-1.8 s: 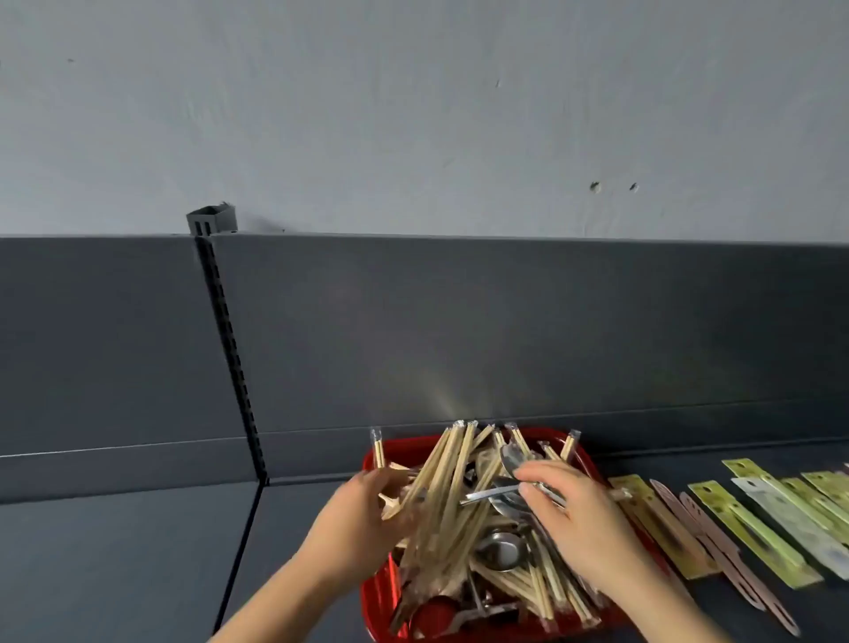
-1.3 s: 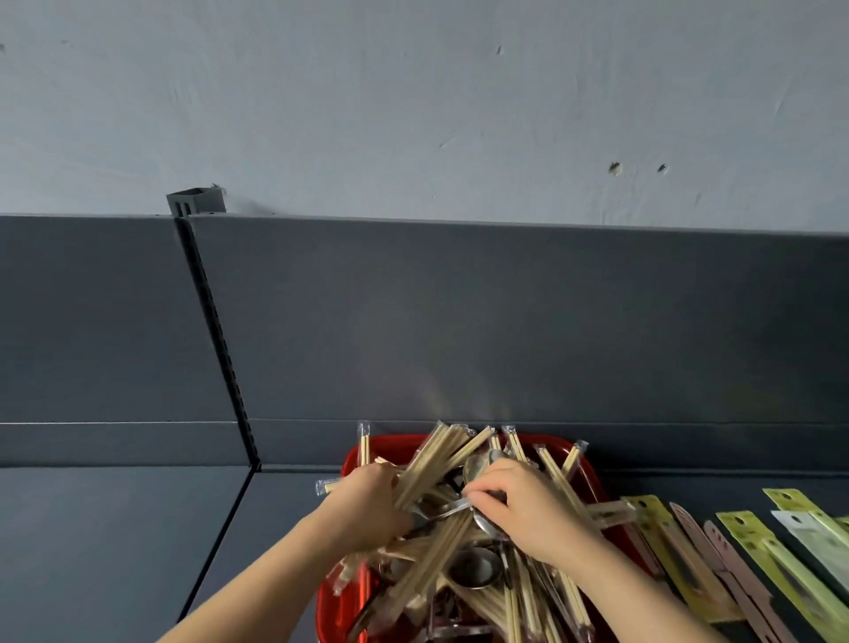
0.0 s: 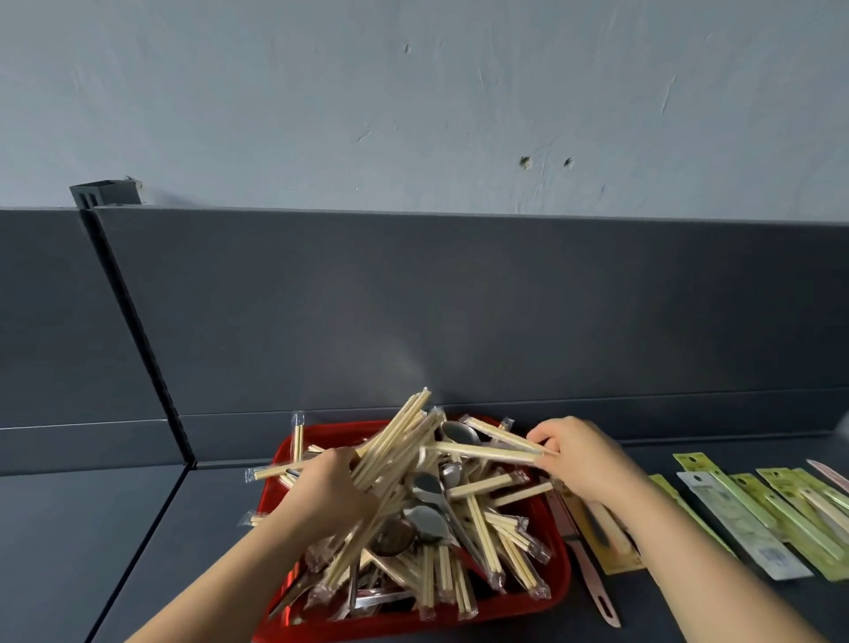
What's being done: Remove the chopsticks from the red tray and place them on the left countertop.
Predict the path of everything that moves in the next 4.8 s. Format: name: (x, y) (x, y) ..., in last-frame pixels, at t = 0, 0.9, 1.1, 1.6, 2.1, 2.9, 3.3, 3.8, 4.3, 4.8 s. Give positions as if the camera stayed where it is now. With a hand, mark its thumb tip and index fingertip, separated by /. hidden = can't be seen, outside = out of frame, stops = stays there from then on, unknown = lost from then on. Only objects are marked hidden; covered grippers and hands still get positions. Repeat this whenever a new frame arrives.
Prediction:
bunch of wrapped chopsticks: (371, 471) (227, 431) (45, 449) outside outside outside outside hidden hidden hidden
small bunch of wrapped chopsticks: (517, 451) (349, 418) (217, 412) outside outside outside outside hidden hidden hidden
left hand: (372, 501)/(366, 482) (243, 444)/(240, 468) (67, 469)/(59, 494) outside outside outside outside outside (68, 572)/(98, 548) (341, 529)/(356, 492)
right hand: (535, 456)/(523, 447) (367, 448)/(361, 433) (240, 439)/(229, 428) outside outside outside outside outside outside (459, 538)/(475, 524)

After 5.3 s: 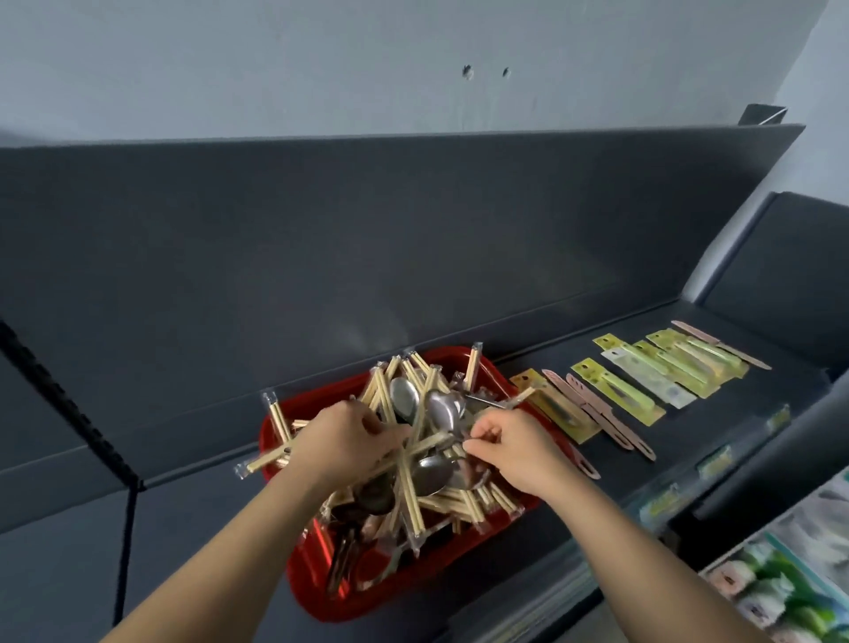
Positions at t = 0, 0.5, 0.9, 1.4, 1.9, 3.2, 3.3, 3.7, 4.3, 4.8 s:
bunch of wrapped chopsticks: (405, 457) (399, 449) (405, 441) (375, 410) (369, 429) (357, 381) (355, 384) (358, 382) (254, 329) outside
bunch of wrapped chopsticks: hidden hidden (491, 433) (491, 433) (491, 433) (454, 413) (447, 416) (443, 401) (388, 298) outside
left hand: (411, 427)/(382, 445) (376, 426)/(356, 417) (423, 438)/(390, 427) (377, 422)/(373, 433) (369, 426)/(361, 404) (363, 401)/(361, 421) (359, 404)/(357, 424) (361, 404)/(358, 425) (266, 362)/(280, 401) outside
right hand: (466, 444)/(467, 446) (482, 389)/(478, 385) (475, 406)/(465, 392) (496, 385)/(486, 377) (477, 409)/(467, 399) (427, 426)/(461, 432) (419, 434)/(455, 433) (429, 421)/(445, 431) (371, 317)/(407, 337) outside

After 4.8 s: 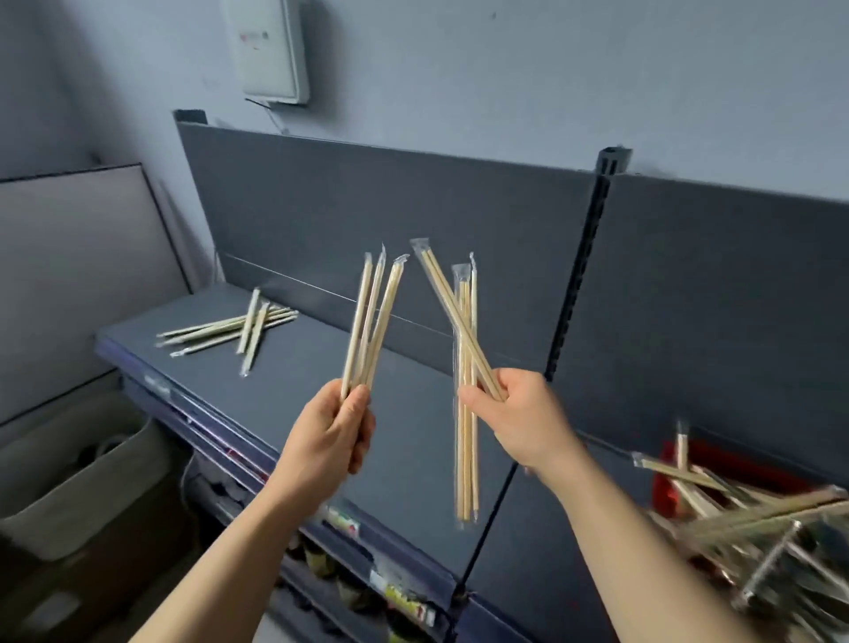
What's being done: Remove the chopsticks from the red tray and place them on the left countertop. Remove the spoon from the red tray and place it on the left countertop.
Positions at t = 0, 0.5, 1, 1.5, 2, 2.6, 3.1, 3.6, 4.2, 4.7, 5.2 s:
bunch of wrapped chopsticks: (363, 351) (163, 326) (215, 309) (220, 315) (213, 302) hidden hidden hidden hidden hidden hidden
bunch of wrapped chopsticks: (468, 371) (228, 326) (249, 304) (235, 315) (233, 321) hidden hidden hidden hidden hidden hidden
bunch of metal spoons: hidden hidden hidden hidden hidden hidden (692, 556) (742, 595) (752, 548) (783, 565) (806, 594)
left hand: (362, 387)/(365, 411) (157, 352)/(153, 370) (210, 323)/(191, 330) (220, 317)/(217, 317) (227, 304)/(234, 300) (338, 397)/(350, 394) (582, 518)/(594, 512) (797, 543)/(779, 512) (808, 453)/(808, 482) outside outside
right hand: (460, 387)/(501, 408) (247, 345)/(263, 360) (259, 324)/(264, 333) (247, 322)/(252, 332) (282, 331)/(302, 329) (401, 555)/(432, 561) outside outside outside outside outside

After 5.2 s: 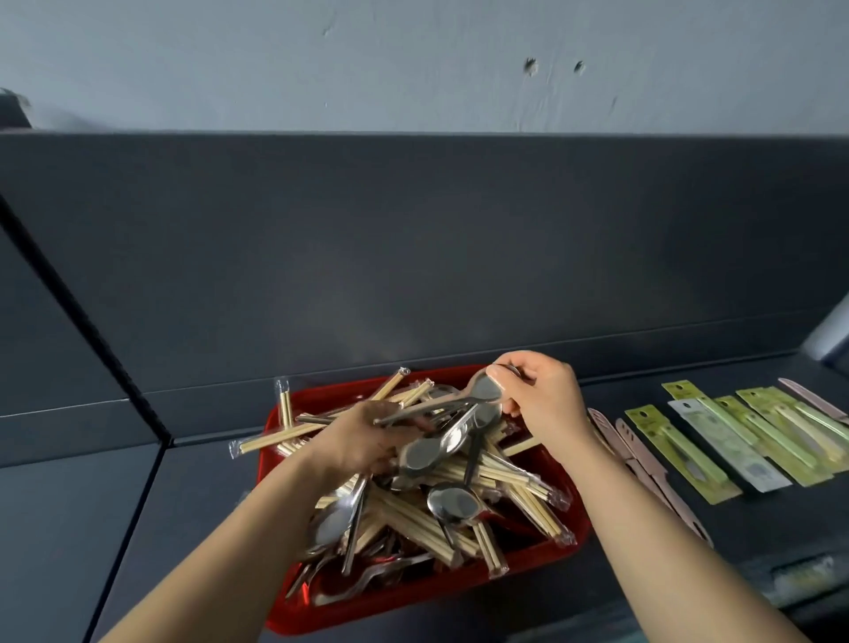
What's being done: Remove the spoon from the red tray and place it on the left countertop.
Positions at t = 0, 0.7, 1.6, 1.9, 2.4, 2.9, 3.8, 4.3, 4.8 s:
bunch of metal spoons: (353, 497) (371, 495) (366, 449) (379, 456) (376, 469) (378, 464) outside outside outside
pair of metal spoons: (458, 408) (453, 419) (454, 405) (473, 402) (472, 437) (464, 419) (104, 484) (28, 565) (29, 553)
left hand: (419, 430)/(427, 434) (451, 416)/(446, 430) (388, 385)/(396, 402) (408, 385)/(411, 411) (406, 417)/(399, 441) (400, 404)/(407, 430) outside/(10, 476) outside outside
right hand: (493, 370)/(491, 374) (452, 378)/(449, 374) (489, 370)/(485, 375) (516, 357)/(510, 361) (496, 403)/(500, 389) (494, 387)/(498, 389) (155, 405)/(148, 405) (92, 508)/(85, 506) (68, 506)/(115, 475)

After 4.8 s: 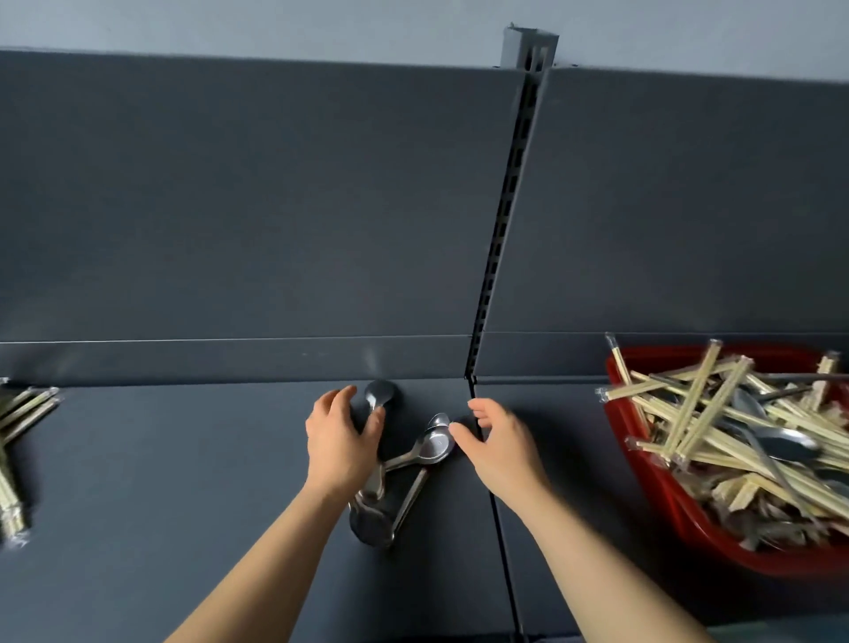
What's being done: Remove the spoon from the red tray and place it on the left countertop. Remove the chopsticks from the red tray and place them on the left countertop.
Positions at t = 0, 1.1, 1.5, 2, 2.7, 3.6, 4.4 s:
bunch of wrapped chopsticks: (703, 404) (681, 371) (657, 368) (649, 391) (653, 355) (725, 379) (778, 325)
bunch of wrapped chopsticks: (730, 444) (757, 451) (765, 436) (799, 456) (840, 429) outside outside
left hand: (376, 408)/(349, 388) (669, 396)/(670, 387) (651, 393)/(639, 387) (674, 439)/(650, 438) (678, 392)/(639, 406) (722, 424)/(692, 428) (768, 344)/(740, 371)
right hand: (454, 423)/(467, 402) (780, 424)/(760, 411) (795, 419)/(781, 415) (805, 491)/(784, 445) (812, 459)/(810, 433) outside outside

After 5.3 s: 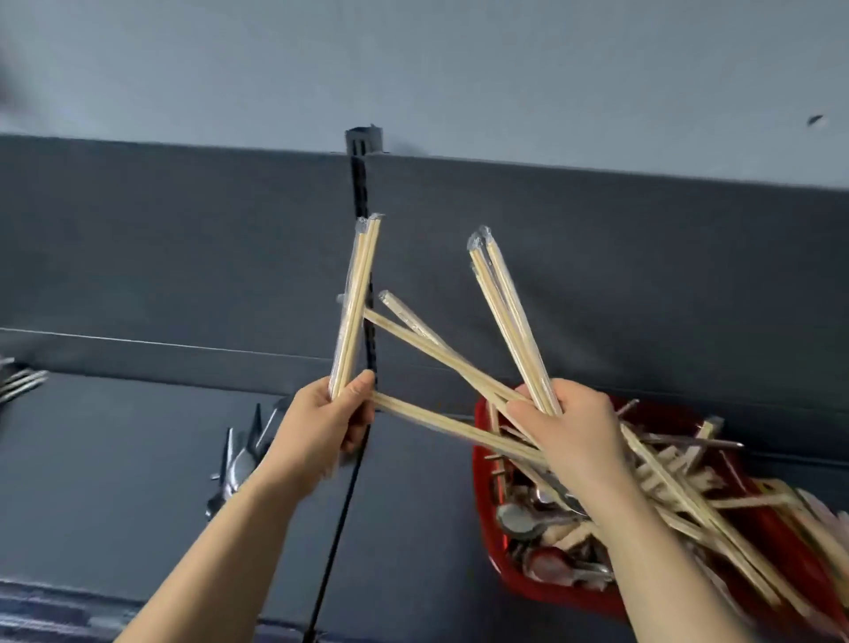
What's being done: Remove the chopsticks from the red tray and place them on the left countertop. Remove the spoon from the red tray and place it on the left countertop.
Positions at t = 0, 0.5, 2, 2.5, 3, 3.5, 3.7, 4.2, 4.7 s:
bunch of wrapped chopsticks: (350, 345) outside outside outside hidden hidden hidden hidden hidden
bunch of wrapped chopsticks: (524, 365) (9, 386) outside outside hidden hidden hidden hidden hidden
bunch of wrapped chopsticks: hidden hidden hidden (571, 474) (571, 474) (571, 474) (571, 474) (576, 462) (621, 475)
left hand: (372, 372)/(367, 407) outside outside outside (89, 537)/(121, 520) (411, 504)/(423, 492) (500, 475)/(510, 463) (551, 478)/(558, 455) (563, 492)/(575, 480)
right hand: (513, 401)/(516, 410) (71, 424)/(75, 433) outside/(10, 414) outside/(22, 461) outside outside (683, 602)/(688, 581) (618, 482)/(616, 478) (687, 471)/(675, 468)

